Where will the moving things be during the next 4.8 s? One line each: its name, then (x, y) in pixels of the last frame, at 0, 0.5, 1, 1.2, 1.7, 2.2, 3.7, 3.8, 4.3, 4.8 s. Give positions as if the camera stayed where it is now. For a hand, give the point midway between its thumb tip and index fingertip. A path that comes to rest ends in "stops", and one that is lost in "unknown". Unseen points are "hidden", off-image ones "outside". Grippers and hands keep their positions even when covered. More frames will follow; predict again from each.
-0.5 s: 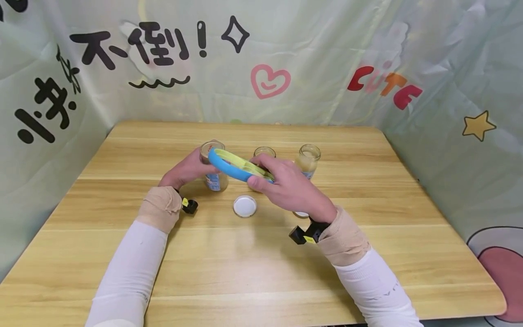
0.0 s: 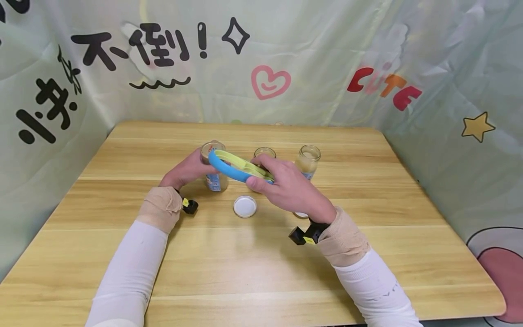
blue and yellow jar opener: (249, 172) (249, 172) (249, 172) (250, 172) (255, 168) (255, 167) (232, 158) (232, 158) (227, 161) (227, 161)
right hand: (252, 177) (252, 177) (252, 177) (251, 176) (254, 169) (255, 169) (230, 164) (229, 165) (226, 166) (226, 169)

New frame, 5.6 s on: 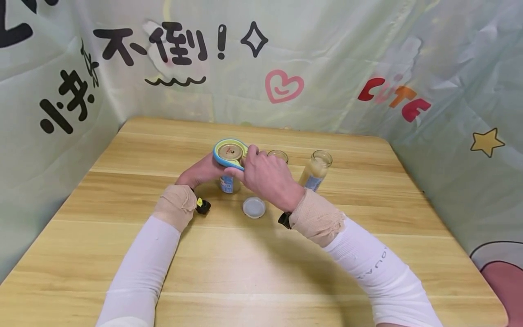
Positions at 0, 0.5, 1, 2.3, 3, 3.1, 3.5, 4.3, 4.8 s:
glass jar with blue label: (230, 177) (230, 177) (230, 177) (228, 178) (227, 180) (227, 180) (226, 181) (224, 184) (223, 186)
left hand: (245, 162) (246, 161) (246, 160) (244, 164) (243, 168) (243, 168) (242, 168) (237, 173) (238, 175)

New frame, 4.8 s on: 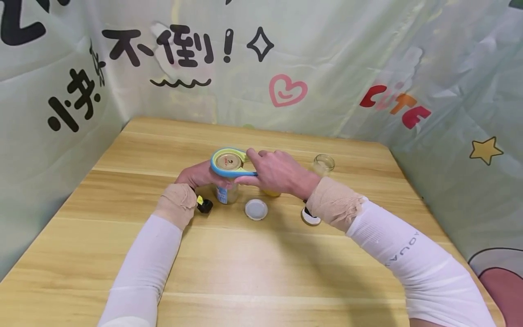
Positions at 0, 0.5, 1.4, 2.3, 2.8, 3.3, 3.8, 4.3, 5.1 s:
blue and yellow jar opener: (249, 165) (250, 165) (250, 162) (252, 159) (253, 158) (254, 158) (255, 166) (255, 178) (257, 198)
gold jar lid with white underside: (229, 162) (229, 162) (229, 162) (231, 160) (232, 158) (234, 158) (234, 166) (234, 178) (235, 199)
glass jar with blue label: (227, 187) (227, 187) (228, 187) (229, 186) (230, 185) (231, 183) (232, 185) (234, 162) (233, 169)
left hand: (242, 176) (243, 178) (243, 182) (245, 180) (246, 177) (247, 170) (249, 168) stops
right hand: (249, 173) (249, 171) (249, 168) (253, 166) (254, 165) (255, 164) (257, 173) (253, 181) (256, 206)

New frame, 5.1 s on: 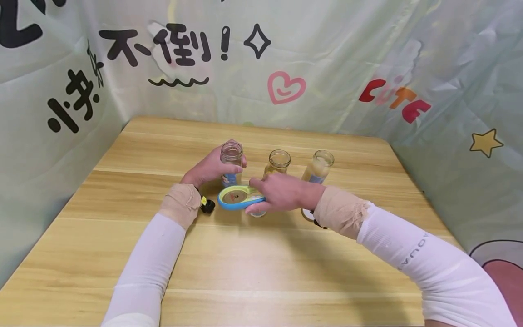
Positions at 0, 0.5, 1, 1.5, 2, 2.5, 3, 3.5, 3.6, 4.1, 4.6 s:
blue and yellow jar opener: (256, 195) (254, 208) (254, 215) (255, 217) (255, 216) (255, 217) (255, 218) (257, 220) stops
gold jar lid with white underside: (235, 197) (233, 207) (229, 220) (231, 220) (230, 216) (231, 204) stops
right hand: (256, 204) (254, 216) (251, 221) (255, 218) (253, 219) (253, 220) (254, 222) (256, 224) (255, 225) (255, 227) (253, 230)

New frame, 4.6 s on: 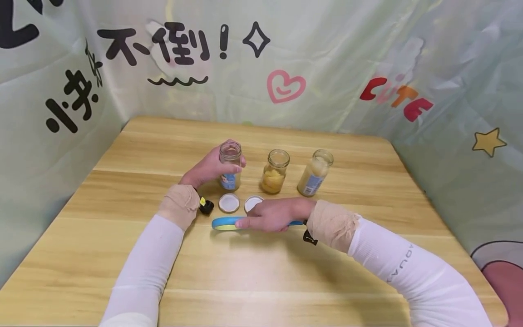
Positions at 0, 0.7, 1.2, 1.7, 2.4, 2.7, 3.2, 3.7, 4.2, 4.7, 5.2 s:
blue and yellow jar opener: (254, 223) (253, 229) (258, 206) (278, 175) (345, 141) (353, 136) (370, 132) (379, 133) (372, 146) (372, 152) (367, 163)
right hand: (252, 230) (251, 235) (258, 213) (281, 182) (342, 148) (351, 138) (372, 130) (382, 131) (374, 149) (374, 158) (368, 171)

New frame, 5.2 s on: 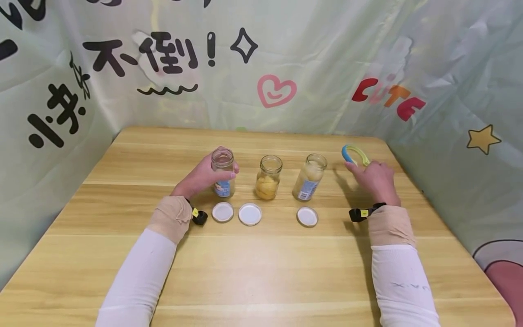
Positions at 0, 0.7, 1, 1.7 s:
blue and yellow jar opener: (361, 164) (358, 176) (357, 177) (358, 185)
right hand: (362, 172) (359, 183) (358, 184) (357, 188)

